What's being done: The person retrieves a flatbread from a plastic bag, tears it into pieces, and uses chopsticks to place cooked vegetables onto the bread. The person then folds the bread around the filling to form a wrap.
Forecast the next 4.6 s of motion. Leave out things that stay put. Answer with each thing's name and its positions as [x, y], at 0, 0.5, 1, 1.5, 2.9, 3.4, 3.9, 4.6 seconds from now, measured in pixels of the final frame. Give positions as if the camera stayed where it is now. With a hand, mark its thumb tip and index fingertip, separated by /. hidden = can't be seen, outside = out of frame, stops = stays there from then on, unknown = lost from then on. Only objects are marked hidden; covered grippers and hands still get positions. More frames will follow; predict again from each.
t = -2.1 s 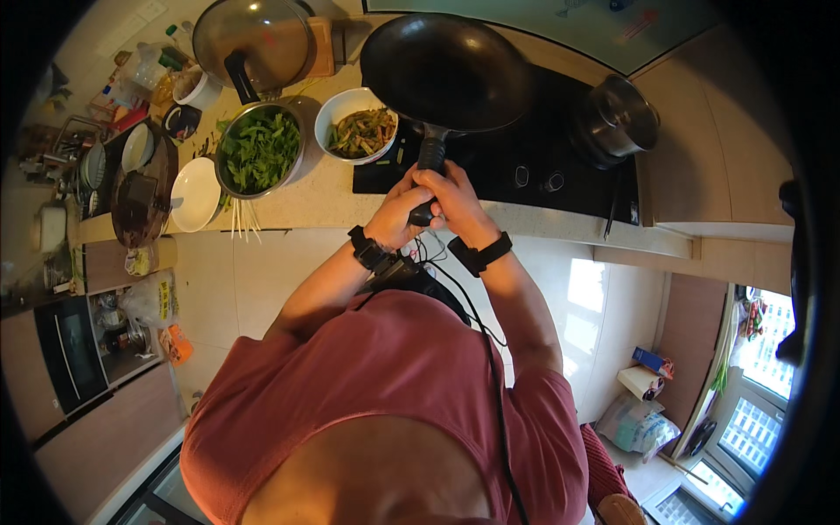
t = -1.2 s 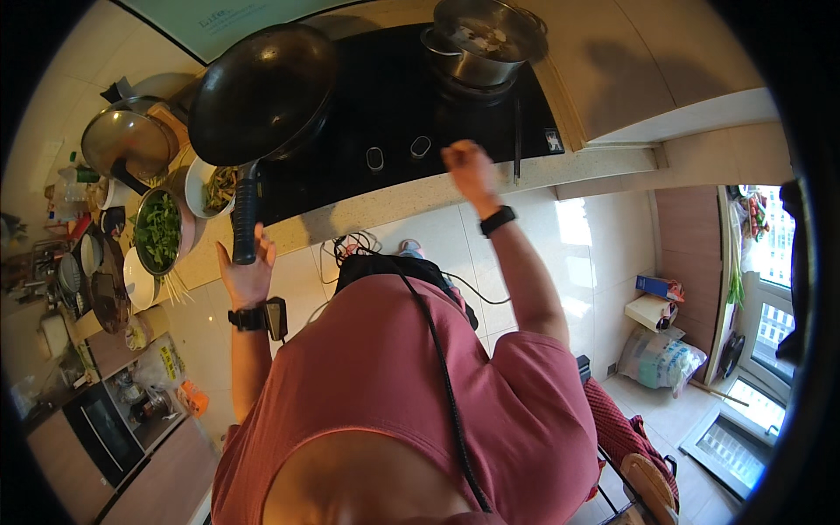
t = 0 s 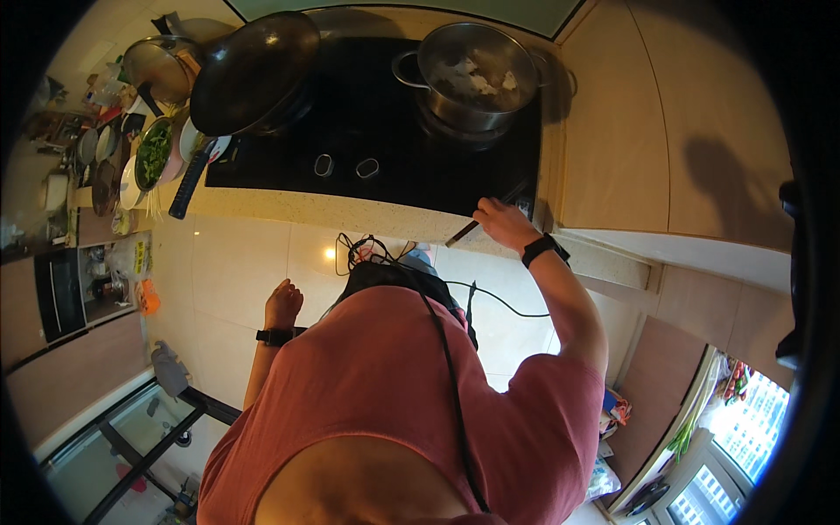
pair of dark chopsticks: [486, 215] [587, 124] [498, 83] [521, 65] [525, 68] [517, 75] [515, 87] [505, 74]
left hand: [286, 291]/[286, 294] [278, 286]/[281, 289] [284, 299]/[282, 305] [285, 301]/[285, 305] [287, 303]/[287, 308] [292, 304]/[291, 310] [288, 301]/[289, 304] [289, 305]/[287, 312]
right hand: [486, 220]/[480, 217] [580, 110]/[574, 101] [497, 70]/[489, 73] [525, 65]/[522, 56] [531, 62]/[530, 61] [534, 58]/[528, 63] [522, 76]/[520, 75] [526, 63]/[520, 69]

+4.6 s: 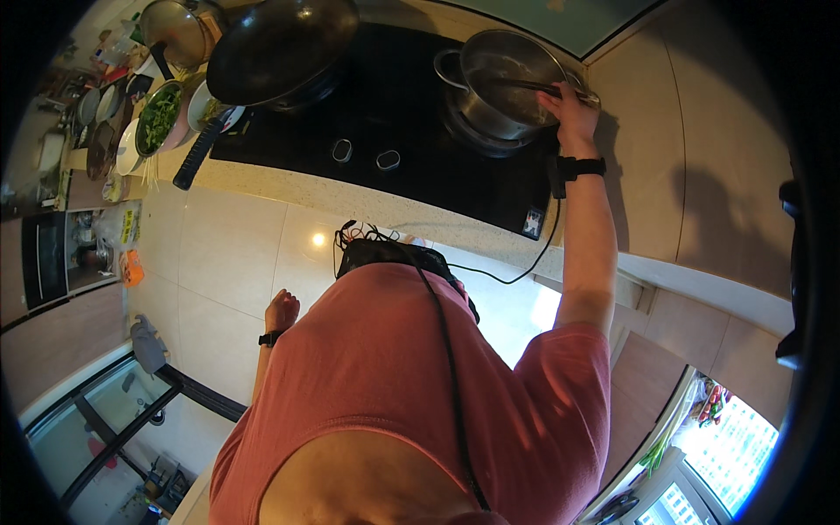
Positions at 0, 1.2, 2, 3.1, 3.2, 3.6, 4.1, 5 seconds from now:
pair of dark chopsticks: [541, 88] [557, 104] [581, 121] [593, 113] [581, 110] [569, 77] [327, 179] [248, 139]
left hand: [285, 291]/[282, 298] [285, 289]/[284, 293] [315, 238]/[312, 226] [317, 256]/[313, 247] [319, 257]/[314, 248] [307, 281]/[300, 275] [241, 298]/[239, 291] [174, 269]/[175, 264]
right hand: [563, 81]/[555, 86] [570, 96]/[563, 95] [596, 118]/[591, 116] [612, 129]/[610, 119] [601, 120]/[597, 112] [599, 92]/[594, 86] [319, 165]/[323, 157] [252, 150]/[261, 141]

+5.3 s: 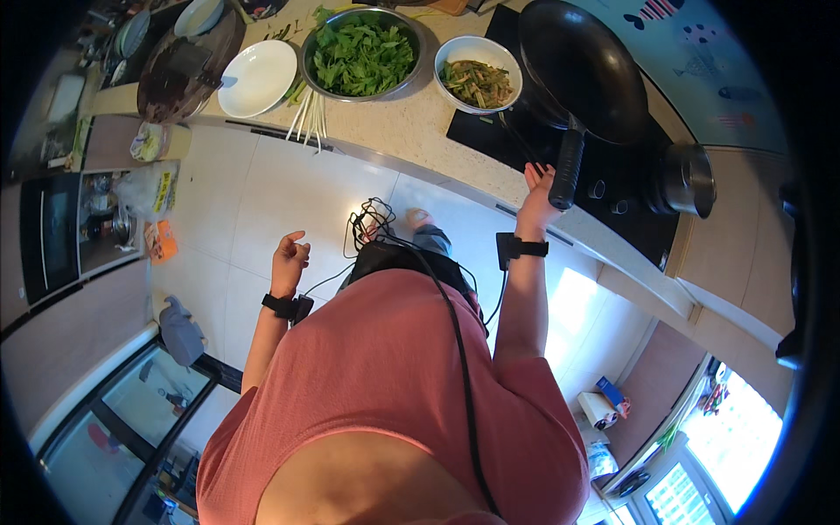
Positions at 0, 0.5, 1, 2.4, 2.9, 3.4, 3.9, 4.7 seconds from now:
pair of dark chopsticks: [524, 147] [521, 200] [599, 411] [531, 181] [534, 264] [595, 428] [605, 213] [577, 227]
piece of cooked green vegetable: [486, 119] [481, 139] hidden hidden hidden hidden hidden hidden
piece of cooked green vegetable: [503, 119] [503, 119] [503, 119] [503, 119] [485, 239] hidden hidden hidden
left hand: [308, 245]/[305, 236] [318, 233]/[315, 223] [324, 221]/[322, 210] [315, 246]/[311, 235] [329, 223]/[326, 212] [333, 214]/[331, 203] [331, 214]/[330, 203] [339, 212]/[337, 201]
right hand: [549, 167]/[547, 164] [552, 237]/[542, 227] [639, 333]/[620, 333] [552, 185]/[550, 181] [583, 272]/[572, 267] [646, 353]/[630, 354] [639, 267]/[631, 249] [576, 232]/[580, 202]

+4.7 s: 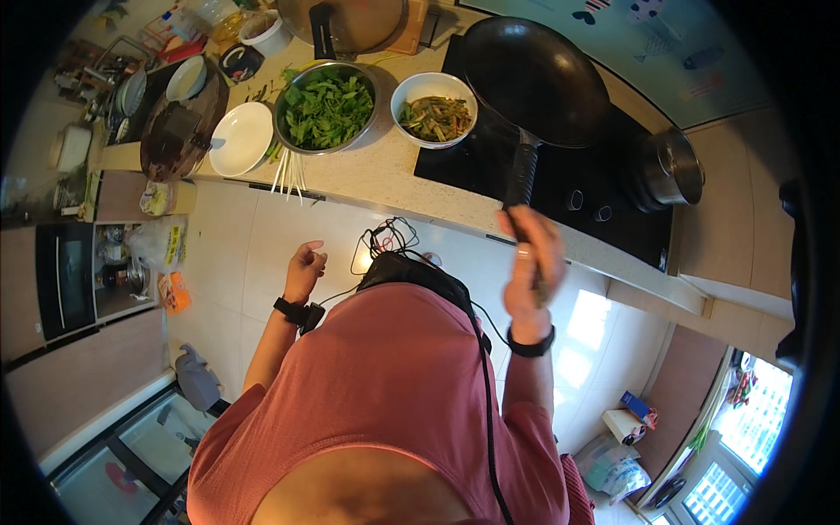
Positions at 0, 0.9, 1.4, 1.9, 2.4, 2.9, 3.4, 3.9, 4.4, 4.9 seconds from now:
pair of dark chopsticks: [521, 236] [424, 107] [428, 122] stops
left hand: [325, 256]/[323, 247] [323, 244]/[321, 234] [298, 251]/[296, 243] [308, 239]/[307, 230] [315, 248]/[316, 239] [334, 244]/[335, 233] [322, 262]/[320, 252] [290, 307]/[285, 302] [236, 310]/[234, 305] [226, 311]/[225, 307]
right hand: [524, 242]/[523, 211] [415, 145]/[412, 127] [426, 154]/[418, 117] [426, 181]/[422, 163] [457, 268]/[464, 278] [483, 298]/[488, 283] [472, 256]/[467, 251] [392, 229]/[386, 227] [297, 214]/[291, 211] [268, 189]/[272, 187]

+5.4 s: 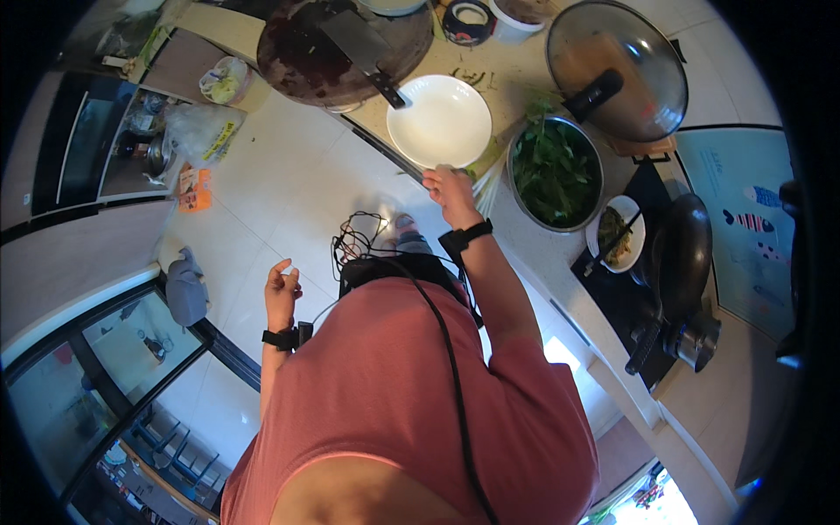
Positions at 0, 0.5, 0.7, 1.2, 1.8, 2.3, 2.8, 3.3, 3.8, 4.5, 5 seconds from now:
white deep plate: [440, 122] [448, 125] [469, 126] outside outside outside outside outside outside outside outside
left hand: [296, 271]/[292, 263] [301, 256]/[296, 249] [294, 251]/[290, 244] [219, 193]/[218, 188] [179, 63]/[188, 57] [183, 1]/outside outside outside outside outside outside
right hand: [439, 165]/[433, 167] [466, 153]/[460, 153] [488, 163]/[486, 174] [351, 27]/[350, 25] outside outside/[189, 1] outside outside outside outside outside

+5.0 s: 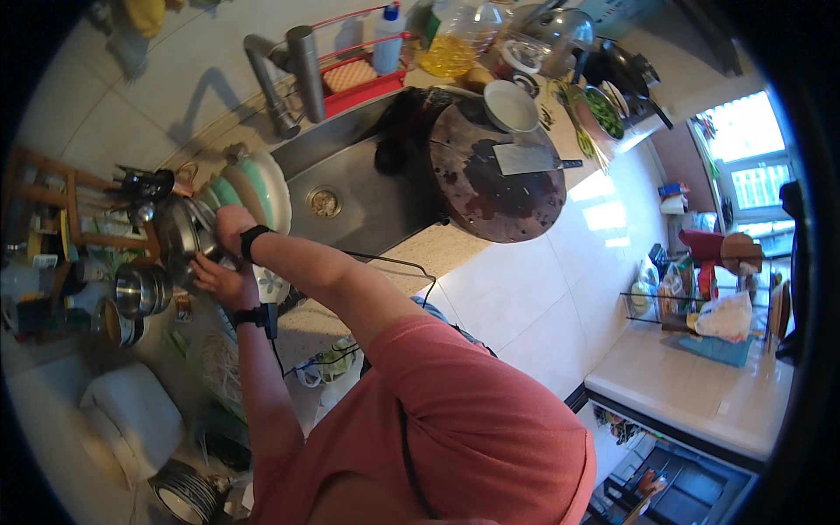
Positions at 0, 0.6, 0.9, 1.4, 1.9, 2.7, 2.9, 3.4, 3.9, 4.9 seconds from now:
shallow steel basin: [177, 231] [180, 235] [217, 242] hidden hidden hidden hidden hidden hidden hidden
left hand: [245, 253]/[199, 253] [241, 252]/[188, 250] [296, 260]/[246, 247] [579, 306]/[589, 289] [633, 340]/[638, 342] [639, 427]/[643, 428] [638, 442]/[641, 443] [633, 481]/[634, 483] [645, 486]/[646, 484] [653, 497]/[654, 495]
right hand: [223, 229]/[225, 231] [462, 252]/[460, 249] [587, 324]/[585, 321] [623, 378]/[622, 374] [618, 435]/[613, 438] [626, 487]/[626, 488] [629, 493]/[628, 493] [610, 521]/[610, 521] [623, 523]/[623, 522] [641, 516]/[640, 516]

